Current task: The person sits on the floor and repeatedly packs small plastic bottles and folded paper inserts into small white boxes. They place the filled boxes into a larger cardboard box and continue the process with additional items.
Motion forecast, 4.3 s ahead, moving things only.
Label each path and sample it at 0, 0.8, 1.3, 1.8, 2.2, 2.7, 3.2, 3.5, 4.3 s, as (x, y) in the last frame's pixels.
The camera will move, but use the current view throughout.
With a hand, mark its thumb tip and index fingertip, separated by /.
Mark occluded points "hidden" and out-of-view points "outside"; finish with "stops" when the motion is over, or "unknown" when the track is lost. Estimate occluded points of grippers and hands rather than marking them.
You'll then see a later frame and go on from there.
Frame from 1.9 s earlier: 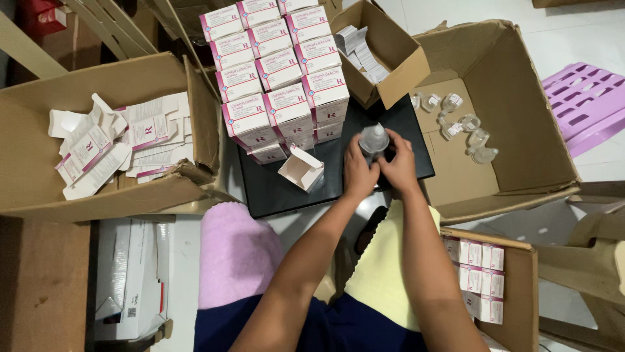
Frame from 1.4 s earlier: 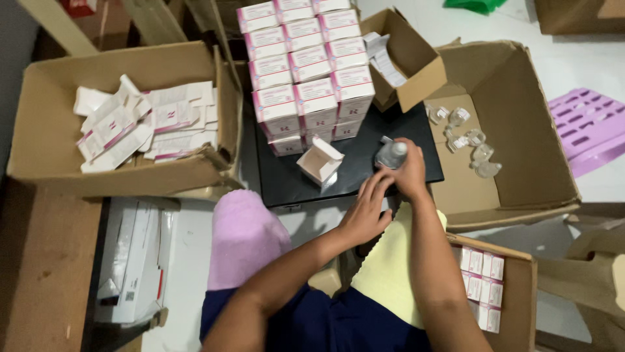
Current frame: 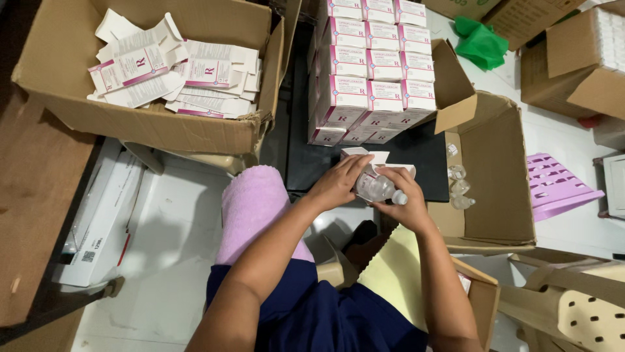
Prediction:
clear plastic bottle: (377, 188) (373, 173) hidden hidden hidden hidden hidden hidden hidden
small white and pink box: (371, 165) (376, 173) (368, 163) (367, 157) (358, 161) (360, 166) (371, 135) outside (385, 6)
left hand: (354, 191)/(372, 156) (360, 186)/(367, 142) (364, 183)/(354, 139) (363, 178)/(353, 153) (361, 181)/(342, 148) (354, 188)/(362, 157) (363, 162)/(368, 122) (391, 17)/outside (204, 38)/(192, 18)
right hand: (374, 204)/(379, 171) (375, 187)/(367, 156) (367, 172)/(349, 158) (387, 159)/(389, 150) (360, 178)/(361, 165) (356, 184)/(365, 163) (399, 186)/(418, 166) (382, 176)/(392, 163) (335, 158)/(338, 147)

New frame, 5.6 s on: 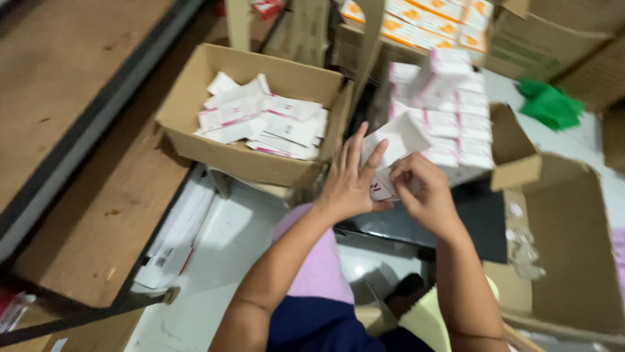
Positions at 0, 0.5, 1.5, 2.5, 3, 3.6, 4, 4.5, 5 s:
small white and pink box: (393, 156) (426, 215) (433, 228) (455, 232) stops
clear plastic bottle: hidden hidden hidden (486, 208) (486, 208) (479, 206) (475, 230) (586, 244) (571, 267)
clear plastic bottle: hidden hidden hidden hidden (462, 218) (463, 232) (461, 254) (539, 300) (589, 304)
left hand: (387, 208)/(382, 142) (418, 250)/(407, 204) (428, 274)/(417, 207) (543, 266)/(546, 251) (533, 248)/(537, 239) (534, 244)/(538, 234) (541, 243)/(545, 233) (543, 254)/(571, 245) (548, 294)/(552, 247)
right hand: (398, 183)/(397, 177) (445, 225)/(455, 215) (463, 227)/(457, 225) (549, 262)/(548, 260) (460, 234)/(460, 223) (471, 226)/(479, 217) (462, 244)/(470, 249) (536, 281)/(532, 280) (606, 283)/(607, 287)

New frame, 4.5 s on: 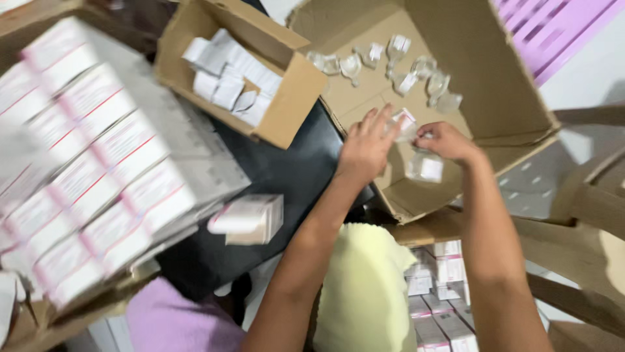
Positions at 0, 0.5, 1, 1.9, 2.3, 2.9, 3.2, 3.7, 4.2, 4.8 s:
clear plastic bottle: (402, 124) (269, 349) (164, 319) (211, 238) (207, 245) (197, 261) (197, 261) (197, 261) (203, 267) (210, 261)
clear plastic bottle: (425, 167) (392, 244) (294, 196) hidden hidden (295, 191) stops
folded paper insert: hidden hidden hidden hidden (191, 126) (186, 268) (208, 257) (217, 252) (223, 265) (229, 259)
left hand: (384, 144)/(404, 116) (318, 318)/(273, 282) (207, 305)/(169, 277) (238, 238)/(199, 222) (241, 246)/(185, 230) (202, 269)/(187, 258) (224, 247)/(211, 244) (218, 256)/(187, 246) (228, 269)/(194, 245) (235, 260)/(191, 246)
right hand: (417, 144)/(417, 141) (398, 231)/(405, 229) (285, 198)/(295, 185) (222, 32)/(229, 20) (199, 145)/(190, 136) (203, 300)/(197, 300) (225, 272)/(217, 272) (233, 247)/(234, 241) (230, 264)/(215, 237) (237, 256)/(238, 230)

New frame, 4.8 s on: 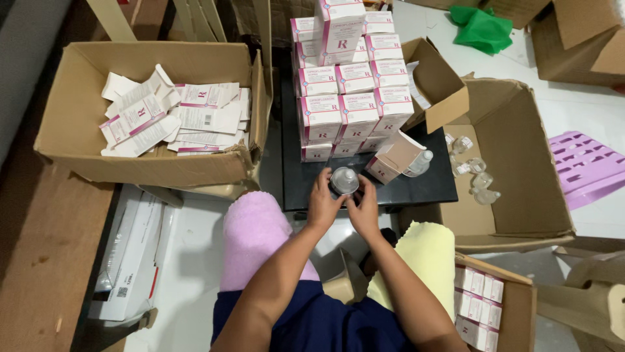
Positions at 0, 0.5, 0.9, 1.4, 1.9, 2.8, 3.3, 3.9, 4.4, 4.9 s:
small white and pink box: (394, 157) (394, 157) (394, 157) (379, 184) (369, 186) (366, 186) (363, 188) (359, 190) (362, 187) (366, 187)
clear plastic bottle: (344, 181) (364, 184) (416, 174) (410, 178) (372, 198) (366, 202) (359, 197) (355, 186) stops
folded paper insert: (343, 194) (368, 184) (394, 175) (390, 171) (357, 193) (353, 197) hidden hidden hidden hidden
left hand: (347, 195)/(329, 168) (344, 204)/(340, 183) (388, 202)/(377, 167) (364, 204)/(369, 169) (352, 208)/(357, 166) (347, 207)/(359, 168) (351, 209)/(359, 165) (352, 203)/(350, 159) (360, 207)/(347, 162) (361, 205)/(348, 162)
right hand: (346, 195)/(360, 176) (353, 193)/(374, 170) (399, 188)/(415, 161) (392, 192)/(419, 162) (371, 211)/(372, 182) (369, 216)/(365, 182) (366, 212)/(358, 179) (370, 193)/(345, 174) (372, 196)/(347, 181) (368, 193)/(348, 180)

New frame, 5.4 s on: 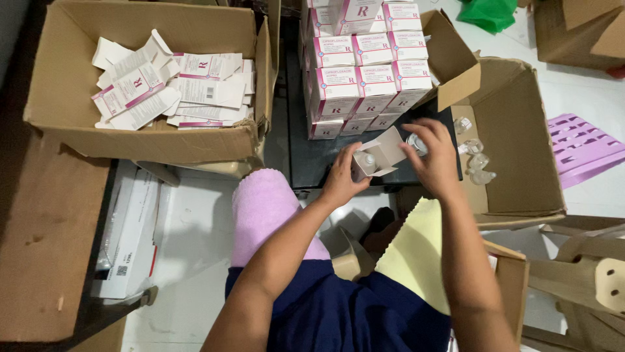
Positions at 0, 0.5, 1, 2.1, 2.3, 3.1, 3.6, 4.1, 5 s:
small white and pink box: (356, 15) (356, 15) (356, 15) outside stops
small white and pink box: (376, 157) (366, 157) (366, 160) outside outside stops
small white and pink box: (208, 66) (208, 66) (208, 66) (208, 66) (208, 66) (209, 56) (203, 43) (364, 130) (385, 159)
left hand: (371, 179)/(356, 141) (370, 177)/(356, 142) (370, 177)/(350, 140) (357, 20)/outside (322, 14)/outside (215, 95)/(230, 84) (201, 70)/(193, 60) (343, 171)/(359, 135) (380, 186)/(373, 150)
right hand: (403, 147)/(406, 131) (369, 169)/(371, 158) (359, 180)/(363, 164) (421, 3)/outside outside (306, 130)/(290, 108) (339, 141)/(331, 122) (342, 178)/(409, 97) (395, 171)/(404, 157)

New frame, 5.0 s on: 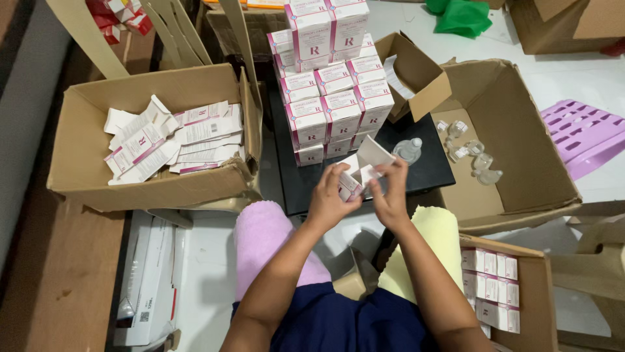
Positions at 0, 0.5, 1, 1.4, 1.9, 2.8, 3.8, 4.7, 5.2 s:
clear plastic bottle: (407, 152) (407, 152) (407, 152) (407, 152) (407, 152) (407, 152) (413, 151) (418, 160) (352, 174)
small white and pink box: (361, 171) (359, 179) (364, 169) (346, 174) (341, 163) (343, 170) (343, 170) (343, 170) (332, 187)
folded paper insert: (395, 76) (395, 76) (395, 76) (395, 76) (394, 68) (421, 116) hidden (410, 162) (328, 174)
left hand: (361, 197)/(346, 165) (364, 198)/(348, 161) (373, 206)/(356, 172) (358, 189)/(329, 159) (364, 192)/(328, 158) (412, 221)/(407, 198) (409, 164)/(404, 137) (409, 202)/(401, 170) (349, 191)/(339, 161)
right hand: (372, 180)/(377, 166) (372, 180)/(374, 174) (388, 170)/(389, 165) (379, 171)/(376, 167) (407, 71)/(406, 66) (447, 127)/(444, 112) (417, 172)/(427, 163) (406, 167)/(429, 154) (341, 193)/(351, 154)

